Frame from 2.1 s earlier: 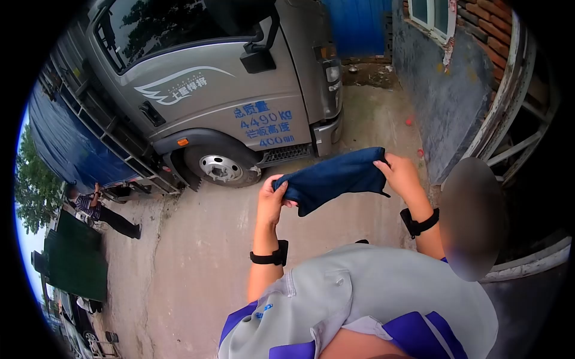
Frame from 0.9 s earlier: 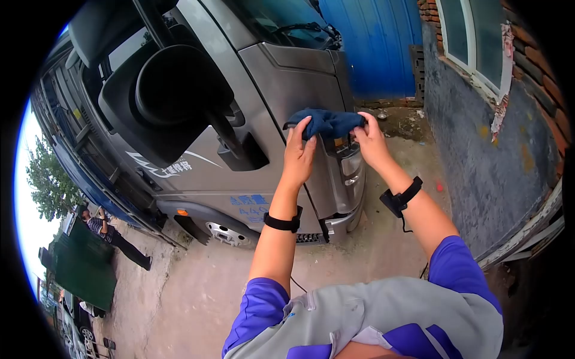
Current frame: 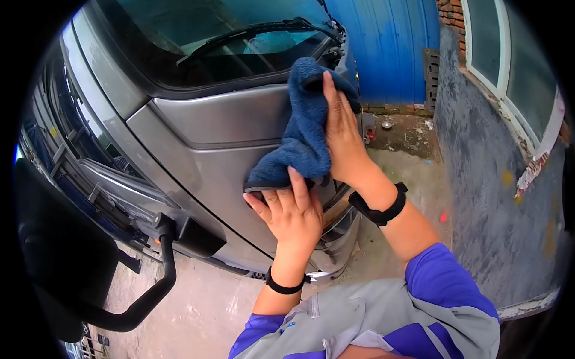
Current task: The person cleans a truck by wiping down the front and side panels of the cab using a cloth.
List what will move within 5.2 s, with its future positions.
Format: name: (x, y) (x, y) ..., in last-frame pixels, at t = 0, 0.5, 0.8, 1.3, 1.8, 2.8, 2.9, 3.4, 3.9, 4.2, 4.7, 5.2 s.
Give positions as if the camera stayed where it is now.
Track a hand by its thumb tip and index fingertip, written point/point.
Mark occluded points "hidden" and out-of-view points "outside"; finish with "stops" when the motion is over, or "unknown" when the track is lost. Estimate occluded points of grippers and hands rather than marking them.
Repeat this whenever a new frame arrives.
dark blue microfiber cloth: (304, 136) (280, 106) (294, 67) (344, 58) (322, 118) (340, 110) (340, 87) (344, 126) (344, 117) (340, 83) (339, 83) (326, 90)
left hand: (312, 188)/(287, 162) (302, 163)/(257, 139) (300, 96)/(271, 64) (359, 78)/(349, 60) (342, 137)/(323, 122) (356, 135)/(345, 104) (351, 120)/(340, 85) (357, 152)/(344, 123) (360, 146)/(346, 116) (356, 112)/(341, 80) (356, 112)/(339, 81) (344, 120)/(327, 85)
right hand: (307, 130)/(330, 74) (298, 147)/(288, 82) (310, 108)/(302, 64) (348, 77)/(346, 59) (333, 136)/(333, 116) (349, 131)/(345, 99) (341, 113)/(337, 81) (348, 146)/(340, 121) (348, 135)/(340, 107) (345, 106)/(338, 82) (345, 105)/(335, 77) (333, 114)/(320, 81)

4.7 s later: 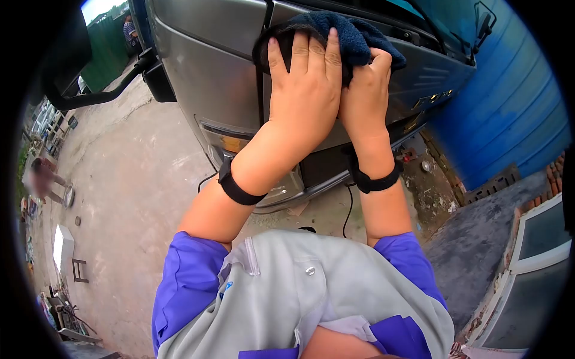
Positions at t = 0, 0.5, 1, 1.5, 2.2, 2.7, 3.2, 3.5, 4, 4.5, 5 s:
dark blue microfiber cloth: (343, 38) (303, 26) (311, 12) (284, 97) (236, 79) (235, 89) (268, 136) (306, 80) (297, 95) (291, 106) (302, 138)
left hand: (334, 78)/(332, 29) (298, 68)/(288, 15) (300, 56)/(301, 2) (273, 132)/(266, 95) (237, 113)/(214, 70) (234, 127)/(217, 82) (261, 167)/(257, 131) (297, 117)/(302, 72) (293, 131)/(292, 89) (291, 141)/(281, 102) (295, 169)/(296, 133)
right hand: (340, 68)/(345, 29) (308, 60)/(303, 14) (313, 52)/(313, 32) (291, 116)/(284, 85) (244, 111)/(239, 80) (236, 114)/(235, 89) (271, 149)/(264, 134) (308, 96)/(310, 82) (304, 110)/(306, 96) (294, 126)/(290, 106) (304, 156)/(299, 138)

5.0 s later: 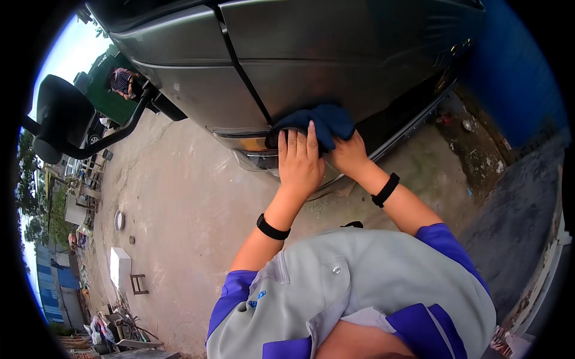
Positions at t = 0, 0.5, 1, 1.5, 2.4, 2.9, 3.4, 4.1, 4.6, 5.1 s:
dark blue microfiber cloth: (318, 122) (317, 113) (300, 44) (267, 77) (404, 71) (289, 79) (366, 76) (273, 77) (348, 73) (402, 60)
left hand: (318, 155)/(308, 120) (312, 139)/(306, 110) (303, 80)/(283, 38) (285, 96)/(250, 75) (400, 90)/(406, 72) (294, 98)/(281, 76) (364, 102)/(371, 75) (283, 89)/(265, 65) (355, 87)/(346, 67) (401, 88)/(406, 60)
right hand: (326, 140)/(315, 123) (313, 124)/(314, 101) (299, 67)/(291, 36) (280, 91)/(267, 74) (399, 84)/(399, 65) (307, 88)/(296, 71) (374, 85)/(370, 72) (294, 91)/(281, 72) (358, 86)/(349, 74) (407, 66)/(403, 55)

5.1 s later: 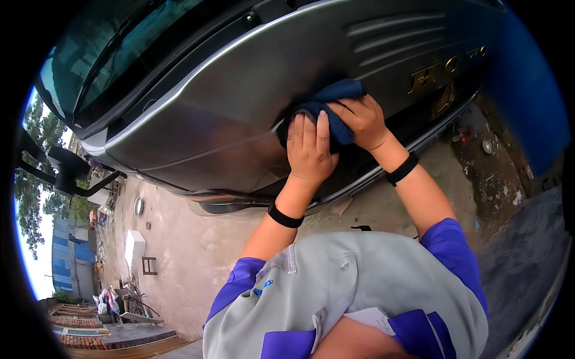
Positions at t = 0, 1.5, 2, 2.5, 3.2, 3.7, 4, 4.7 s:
dark blue microfiber cloth: (327, 106) (331, 99) (419, 63) (465, 51) (348, 79) (402, 56) (447, 47) (402, 60)
left hand: (331, 141)/(324, 109) (335, 124)/(326, 104) (420, 85)/(420, 61) (461, 73)/(466, 48) (361, 102)/(344, 83) (402, 82)/(402, 55) (443, 73)/(449, 44) (396, 83)/(404, 57)
right hand: (335, 113)/(326, 100) (336, 105)/(331, 100) (423, 65)/(421, 59) (461, 53)/(463, 41) (361, 85)/(353, 70) (408, 61)/(403, 50) (440, 51)/(445, 36) (407, 63)/(402, 48)

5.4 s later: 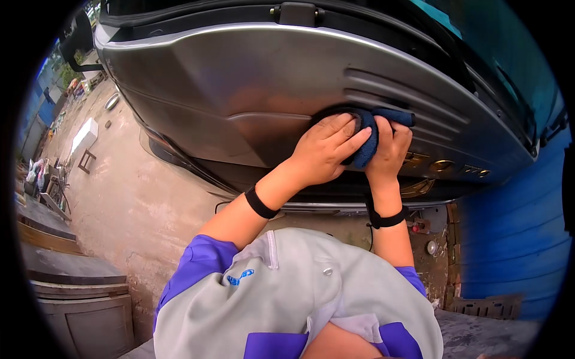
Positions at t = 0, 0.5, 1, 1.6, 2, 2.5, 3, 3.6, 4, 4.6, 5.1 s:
dark blue microfiber cloth: (367, 131) (310, 115) (178, 120) (218, 126) (166, 113) (129, 95) (125, 91) (130, 97) (115, 76) (139, 100) (111, 74)
left hand: (345, 155)/(370, 130) (297, 140)/(308, 116) (181, 138)/(161, 114) (230, 158)/(201, 121) (177, 132)/(148, 104) (130, 114)/(125, 89) (127, 109)/(128, 84) (136, 121)/(121, 92) (120, 97)/(106, 67) (140, 123)/(129, 93) (110, 90)/(103, 68)
right hand: (370, 131)/(374, 114) (306, 119)/(312, 105) (184, 120)/(177, 115) (232, 140)/(220, 123) (182, 127)/(169, 104) (130, 110)/(122, 92) (124, 106)/(121, 94) (135, 109)/(127, 91) (123, 89)/(113, 69) (144, 117)/(137, 95) (122, 94)/(110, 77)

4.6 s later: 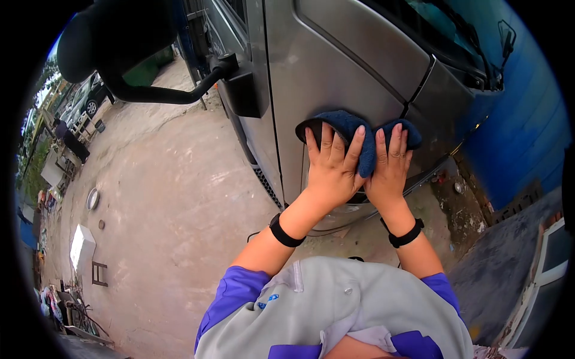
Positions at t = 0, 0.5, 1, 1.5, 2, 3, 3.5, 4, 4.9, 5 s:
dark blue microfiber cloth: (367, 136) (374, 93) (360, 90) (335, 78) (345, 99) (362, 92) (313, 47) (350, 95) (329, 66) (322, 56)
left hand: (367, 166)/(362, 127) (370, 118)/(370, 76) (358, 101)/(360, 67) (336, 79)/(327, 38) (354, 124)/(324, 76) (352, 94)/(349, 54) (313, 51)/(297, 4) (340, 102)/(335, 59) (318, 65)/(310, 24) (313, 57)/(305, 13)
right hand: (361, 158)/(377, 129) (367, 128)/(380, 97) (374, 121)/(370, 75) (348, 118)/(335, 62) (353, 135)/(343, 98) (367, 120)/(362, 70) (336, 81)/(307, 18) (345, 120)/(345, 69) (345, 90)/(338, 31) (333, 77)/(315, 13)

